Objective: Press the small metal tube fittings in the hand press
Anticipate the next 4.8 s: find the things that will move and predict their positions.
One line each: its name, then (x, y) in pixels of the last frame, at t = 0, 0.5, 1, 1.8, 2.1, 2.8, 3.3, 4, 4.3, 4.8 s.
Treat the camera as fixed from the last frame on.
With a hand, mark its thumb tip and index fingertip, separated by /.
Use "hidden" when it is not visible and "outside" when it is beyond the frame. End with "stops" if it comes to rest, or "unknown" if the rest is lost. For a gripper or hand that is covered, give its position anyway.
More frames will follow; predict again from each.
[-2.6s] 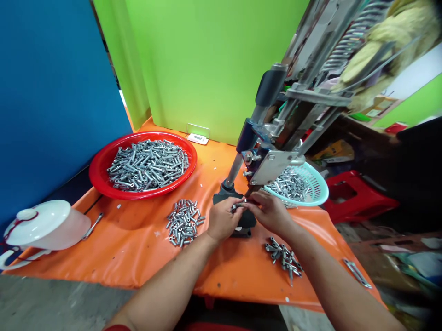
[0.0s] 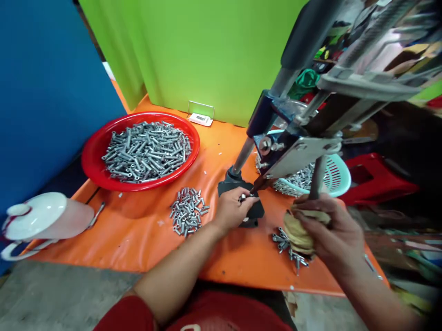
press lever wrapped in yellow cloth: (302, 230) (366, 165) outside stops
handful of small metal tube fittings: (243, 198) (205, 181) (197, 178) (234, 197) (238, 199) (241, 198) (241, 198) (241, 199) (240, 200) (247, 216)
thin metal pin: hidden hidden hidden hidden hidden hidden hidden hidden (299, 226) (269, 218)
left hand: (258, 200)/(254, 202) (216, 177)/(213, 176) (206, 174)/(205, 174) (237, 202)/(243, 189) (245, 204)/(244, 192) (243, 202)/(244, 192) (244, 201)/(244, 193) (244, 202)/(244, 192) (247, 203)/(247, 192) (268, 221)/(267, 217)

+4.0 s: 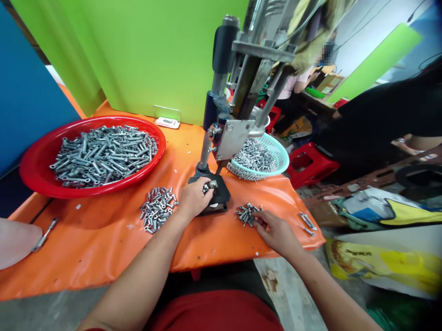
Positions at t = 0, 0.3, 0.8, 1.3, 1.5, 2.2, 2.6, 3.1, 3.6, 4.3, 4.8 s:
press lever wrapped in yellow cloth: (314, 32) (314, 32) (314, 32) (314, 32) (314, 32) (314, 32) (314, 32) (316, 88) (319, 175) (231, 179) (315, 188)
handful of small metal tube fittings: (209, 187) (207, 187) (212, 198) (203, 189) (205, 187) (207, 187) (209, 187) (210, 187) (210, 184) (212, 186) (199, 181)
thin metal pin: hidden (256, 200) (229, 196) (222, 186) (221, 177) (215, 177) (215, 177) hidden hidden hidden hidden
left hand: (211, 189)/(210, 181) (213, 189)/(212, 179) (228, 197)/(228, 196) (219, 185)/(218, 190) (214, 186)/(213, 183) (213, 186)/(213, 184) (214, 184)/(216, 183) (214, 184)/(216, 185) (216, 189)/(211, 182) (216, 189)/(210, 185) (212, 178)/(207, 184)
right hand: (255, 222)/(251, 215) (257, 201)/(254, 196) (234, 200)/(235, 187) (223, 188)/(224, 185) (221, 181)/(223, 178) (216, 181)/(216, 180) (224, 176)/(226, 174) unknown

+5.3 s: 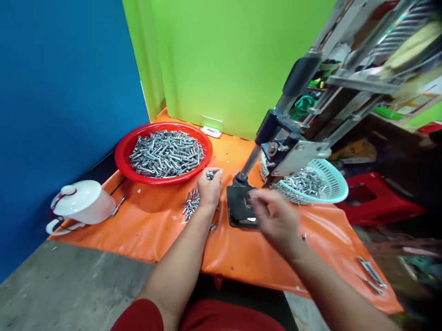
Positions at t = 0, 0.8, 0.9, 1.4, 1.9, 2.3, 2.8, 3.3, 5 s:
handful of small metal tube fittings: (211, 175) (252, 210) (251, 206) (248, 201) (246, 198) (249, 198) stops
left hand: (222, 170)/(219, 172) (257, 209)/(261, 208) (258, 208)/(262, 202) (254, 204)/(254, 194) (250, 200)/(252, 192) (250, 200)/(252, 192) (256, 198)/(257, 196) (256, 198)/(255, 195) (257, 199)/(254, 193)
right hand: (255, 196)/(254, 189) (266, 211)/(267, 212) (268, 210)/(269, 213) (260, 203)/(261, 204) (256, 200)/(252, 197) (312, 237)/(300, 229) (306, 227)/(303, 221) (263, 191)/(266, 189) unknown

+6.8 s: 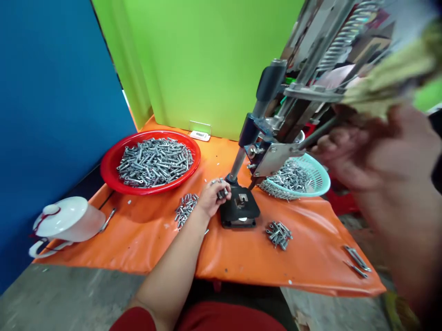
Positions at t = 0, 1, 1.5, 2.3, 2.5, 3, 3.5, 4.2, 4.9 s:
small metal tube fitting: hidden (203, 213) (233, 217) (244, 198) (242, 200) stops
thin metal pin: hidden hidden hidden hidden hidden hidden (287, 221) (250, 200) (245, 194)
left hand: (228, 185)/(227, 188) (202, 208)/(205, 205) (236, 221)/(231, 224) (245, 205)/(246, 194) (249, 204)/(246, 195) (248, 202)/(246, 197) (248, 206)/(247, 197) (249, 204)/(247, 198) (246, 199)/(245, 200)

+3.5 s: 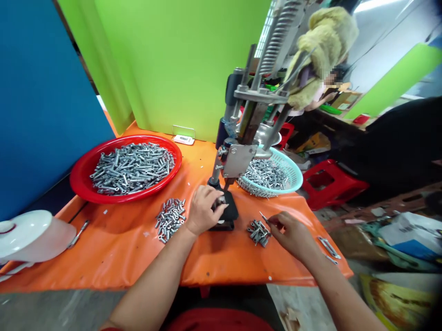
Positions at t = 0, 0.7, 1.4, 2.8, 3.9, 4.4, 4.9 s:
press lever wrapped in yellow cloth: (321, 53) (321, 53) (321, 53) (321, 53) hidden hidden (301, 220)
thin metal pin: (264, 217) (227, 200) (222, 195) (222, 197) hidden hidden hidden
right hand: (268, 223)/(267, 224) (231, 198)/(231, 198) (225, 194)/(226, 197) (224, 193)/(227, 197) unknown

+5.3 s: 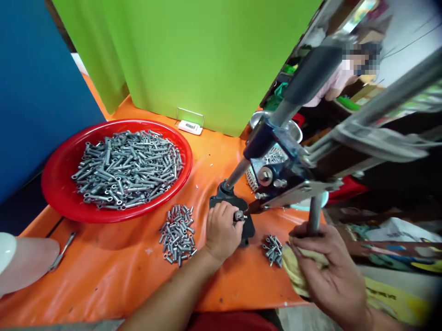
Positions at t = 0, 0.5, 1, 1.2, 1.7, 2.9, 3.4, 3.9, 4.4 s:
press lever wrapped in yellow cloth: (304, 268) (304, 266) outside outside outside stops
small metal tube fitting: (238, 217) (240, 220) (201, 243) (179, 272) hidden hidden hidden hidden hidden
small metal tube fitting: hidden hidden hidden hidden hidden (231, 214) (232, 218) (251, 253) (233, 216)
left hand: (238, 219)/(239, 213) (247, 217)/(243, 220) (214, 241)/(211, 239) (189, 271)/(187, 264) (190, 258)/(192, 257) (234, 219)/(232, 210) (237, 223)/(232, 207) (262, 256)/(261, 262) (244, 217)/(240, 215)
right hand: (295, 245)/(291, 241) (286, 241)/(287, 233) unknown

